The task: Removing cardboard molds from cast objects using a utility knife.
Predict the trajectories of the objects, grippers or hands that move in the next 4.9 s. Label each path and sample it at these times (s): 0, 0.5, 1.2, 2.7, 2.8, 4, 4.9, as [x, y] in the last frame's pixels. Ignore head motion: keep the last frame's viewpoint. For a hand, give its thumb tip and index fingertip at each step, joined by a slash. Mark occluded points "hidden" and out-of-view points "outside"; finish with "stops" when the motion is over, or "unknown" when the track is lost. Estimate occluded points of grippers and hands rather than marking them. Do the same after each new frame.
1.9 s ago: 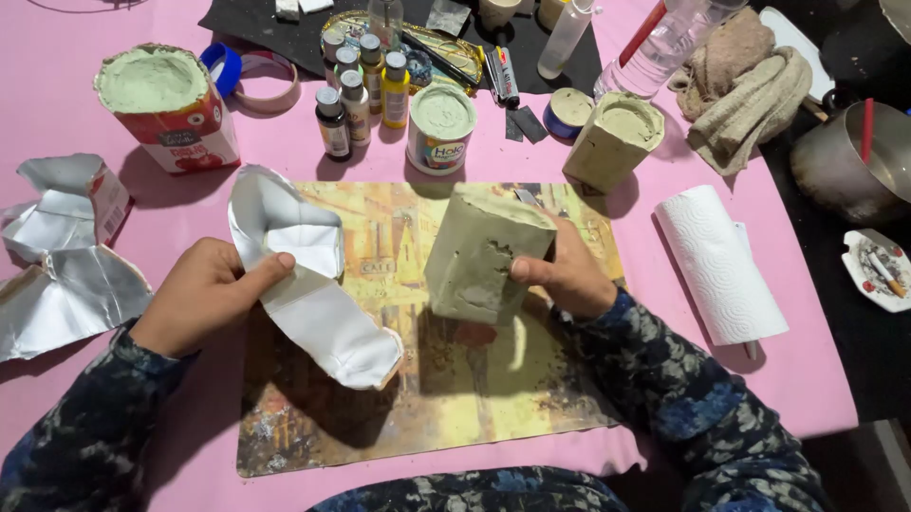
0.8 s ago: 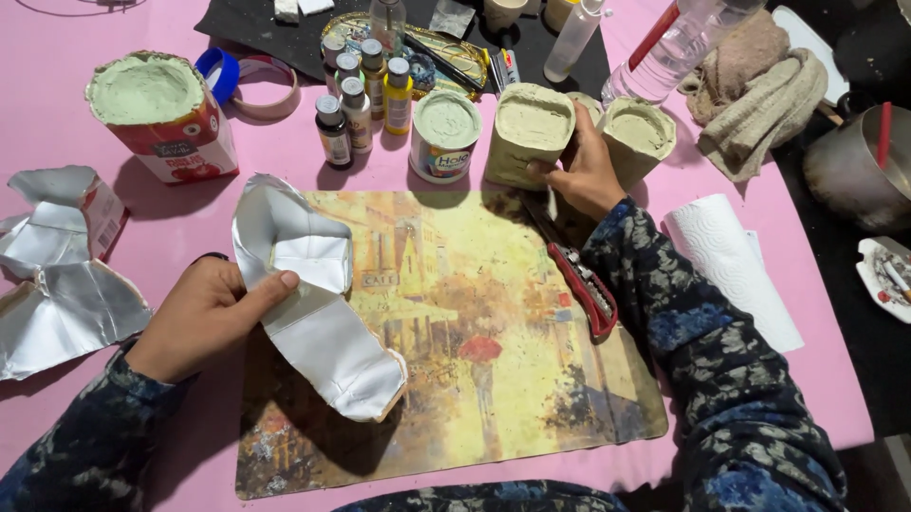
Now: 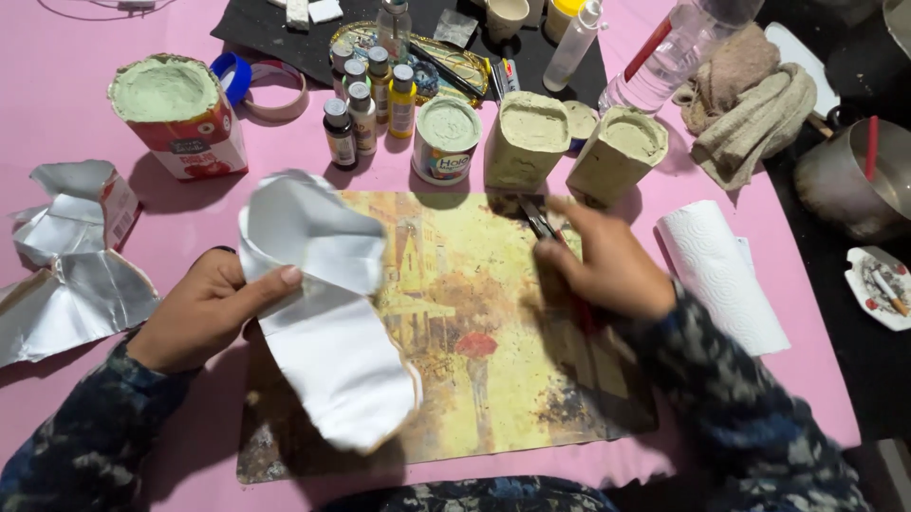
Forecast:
torn orange foil-lined carton: [325, 302] [390, 362] [85, 266] [63, 260] stops
red foil-lined carton mold: [194, 146] [194, 146] [194, 146] [194, 146] [194, 146] [229, 143] [434, 344]
pale green hollow-topped cast: [164, 91] [164, 91] [164, 91] [164, 91] [164, 91] [201, 82] [440, 300]
red utility knife: [548, 239] [548, 239] [548, 239] [548, 239] [548, 239] [566, 257] [560, 310]
left hand: [293, 275]/[308, 302] [369, 301]/[376, 322] [34, 255]/[61, 279] [218, 266]/[173, 217] [212, 203]/[142, 116] [220, 148]/[164, 60] [432, 348]/[434, 245]
right hand: [545, 247]/[551, 198] [458, 298]/[442, 256] [542, 309]/[534, 288] [446, 495]/[398, 399] [444, 430]/[408, 336] [560, 278]/[575, 251] [556, 291]/[534, 295]

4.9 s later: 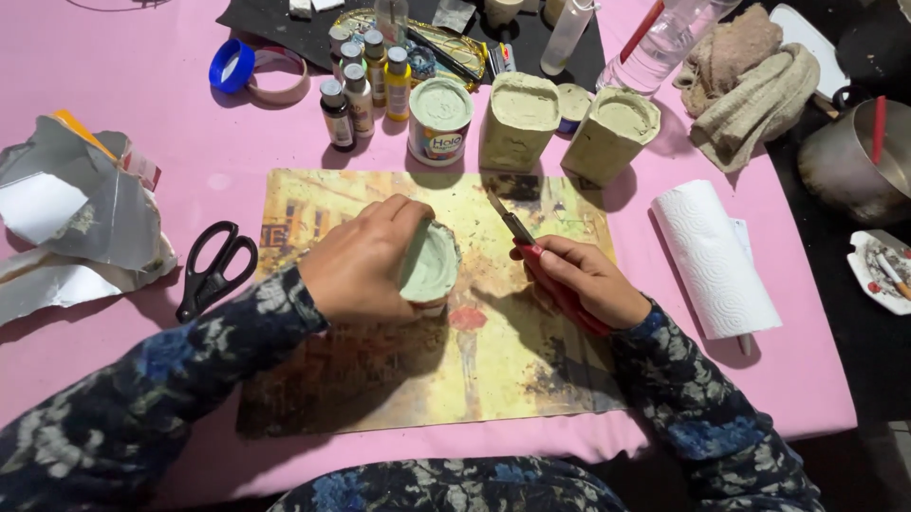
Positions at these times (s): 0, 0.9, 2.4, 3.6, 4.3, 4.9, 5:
red foil-lined carton mold: [426, 306] [415, 299] [421, 295] [396, 294] [416, 298] [398, 293] [398, 294]
pale green hollow-topped cast: [430, 262] [417, 251] stops
red utility knife: [545, 270] [503, 293] [512, 259] [531, 254] stops
left hand: [423, 309]/[426, 210] [410, 313]/[387, 251] [421, 319]/[426, 292] [407, 310]/[361, 177] [419, 320]/[408, 211] stops
right hand: [545, 256]/[524, 261] [464, 316]/[504, 310] [487, 281]/[511, 267] [434, 318]/[401, 290] [440, 317]/[423, 299] [418, 312]/[418, 285] [427, 315]/[414, 285]

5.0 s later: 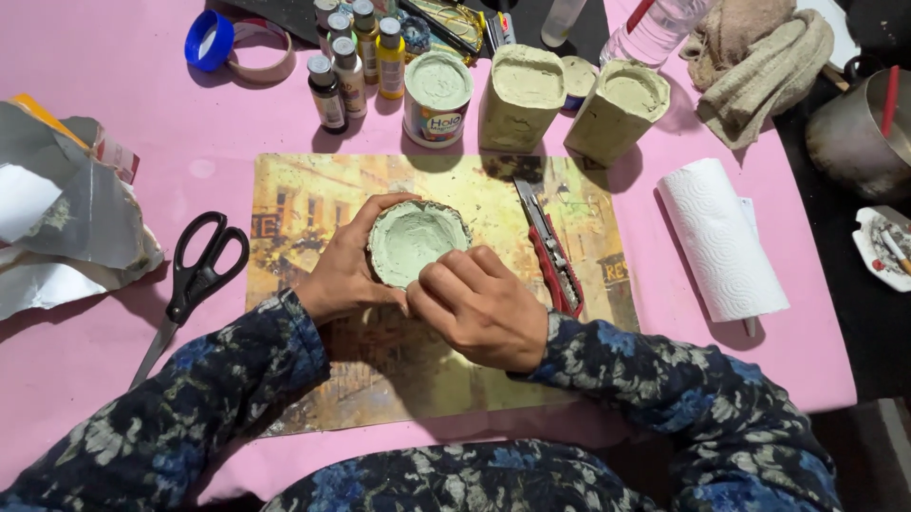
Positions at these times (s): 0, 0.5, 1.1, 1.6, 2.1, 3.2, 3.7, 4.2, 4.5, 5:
red foil-lined carton mold: [401, 290] [423, 301] [427, 299] [429, 302] [423, 307] [427, 303] [428, 303] [429, 304] [427, 311] [420, 316]
pale green hollow-topped cast: [419, 243] [422, 251] [424, 251] [423, 253] [422, 255] [424, 252] [427, 255] [425, 256] [426, 260] [420, 265]
left hand: [414, 309]/[415, 198] [417, 319]/[414, 203] [412, 313]/[421, 311] [400, 311]/[415, 307] [420, 342]/[378, 344] [390, 317]/[356, 335] [383, 318]/[369, 326] [410, 327]/[402, 332] [399, 328]/[363, 332] [384, 335]/[355, 335]
right hand: [432, 311]/[417, 280] [458, 313]/[436, 307] [449, 309]/[435, 304] [464, 320]/[441, 317] [447, 335]/[464, 323] [466, 310]/[471, 320] [482, 311]/[480, 319] [448, 316]/[452, 326] [463, 315]/[479, 326] [464, 318]/[462, 318]

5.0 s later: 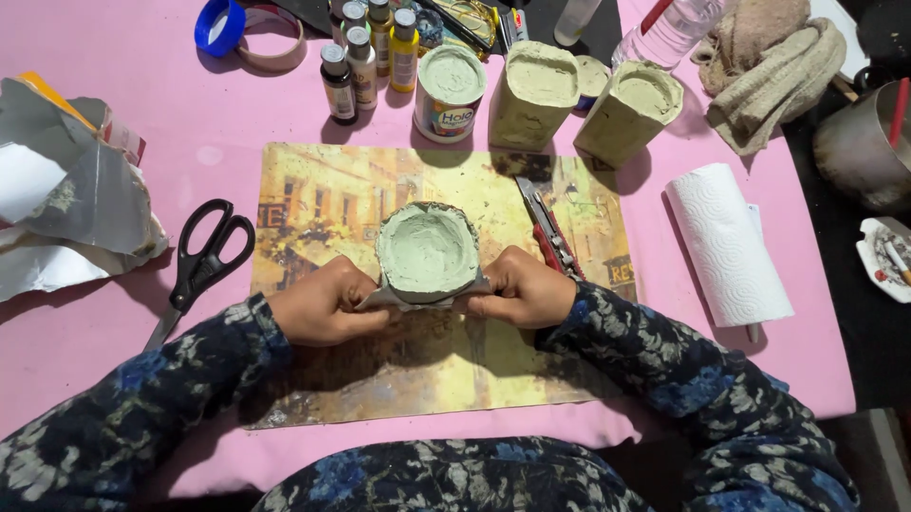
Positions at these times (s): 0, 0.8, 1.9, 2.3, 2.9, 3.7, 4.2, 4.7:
red foil-lined carton mold: [424, 302] [428, 305] [407, 281] [415, 277] [411, 285] [403, 297] [397, 326] [379, 321]
pale green hollow-topped cast: [427, 250] [430, 249] [465, 239] [464, 242] [462, 246] [446, 243] [451, 236] [446, 258]
left hand: [388, 320]/[358, 318] [408, 337]/[387, 324] [337, 315]/[340, 306] [412, 302]/[386, 221] [402, 306]/[421, 248] [448, 324]/[388, 311] [420, 302]/[371, 313] [380, 322]/[340, 326]
right hand: [469, 305]/[466, 305] [464, 329]/[493, 323] [510, 279]/[512, 282] [481, 307]/[537, 221] [446, 309]/[503, 231] [432, 319]/[497, 204] [428, 297]/[474, 198] [434, 317]/[461, 212]

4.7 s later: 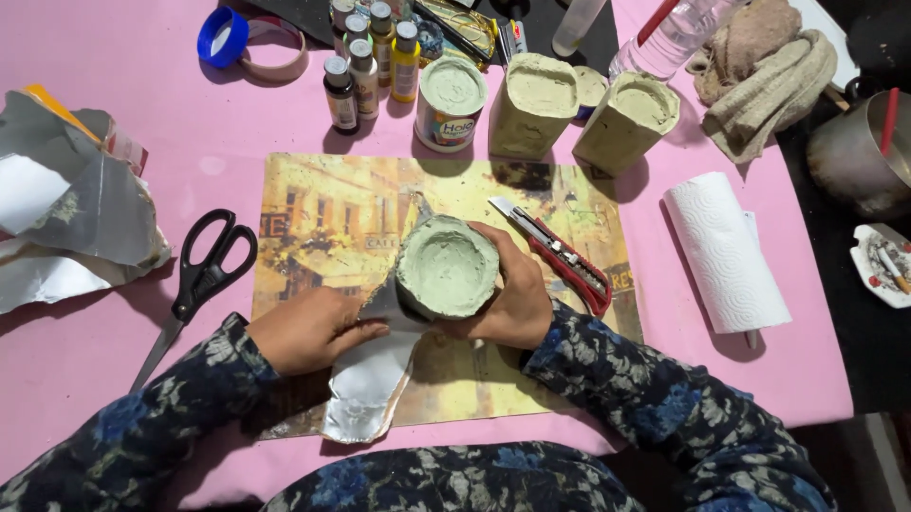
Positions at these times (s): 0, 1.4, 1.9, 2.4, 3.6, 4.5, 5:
red foil-lined carton mold: [382, 330] [407, 339] [422, 348] [412, 294] [412, 303] [417, 300] [442, 271]
pale green hollow-topped cast: [448, 267] [509, 282] [501, 300] [468, 272] [461, 271] [478, 279] [520, 249]
left hand: [382, 331]/[342, 335] [415, 361]/[417, 339] [430, 325]/[449, 270] [447, 336]/[414, 230] [384, 246]/[439, 235] [416, 319]/[417, 285] [422, 277]/[429, 245]
right hand: [436, 327]/[463, 222] [472, 353]/[516, 239] [476, 357]/[517, 237] [436, 347]/[505, 220] [437, 348]/[492, 217] [458, 334]/[497, 226] [497, 303]/[539, 202]

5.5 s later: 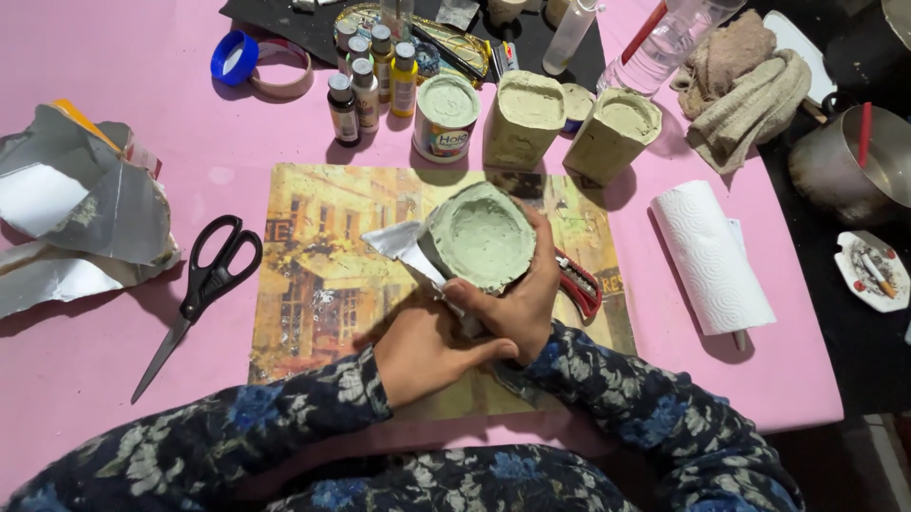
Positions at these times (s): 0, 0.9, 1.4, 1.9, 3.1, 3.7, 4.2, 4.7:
red foil-lined carton mold: [417, 259] [287, 192] [194, 90] [214, 94] stops
pale green hollow-topped cast: [483, 238] [541, 224] [443, 188] [429, 216] [349, 141] [358, 147] stops
left hand: [507, 352]/[469, 336] [273, 195]/[282, 201] [163, 70]/[180, 82] [437, 303]/[384, 159] [392, 187]/[294, 124] [391, 194]/[285, 91] [396, 200]/[319, 107] [395, 194]/[310, 113]
right hand: [448, 286]/[501, 201] [532, 266]/[556, 181] [446, 234]/[443, 144] [469, 263]/[405, 169] [485, 202]/[477, 191] [431, 117]/[424, 68] [439, 129]/[396, 115] [414, 148]/[415, 90]

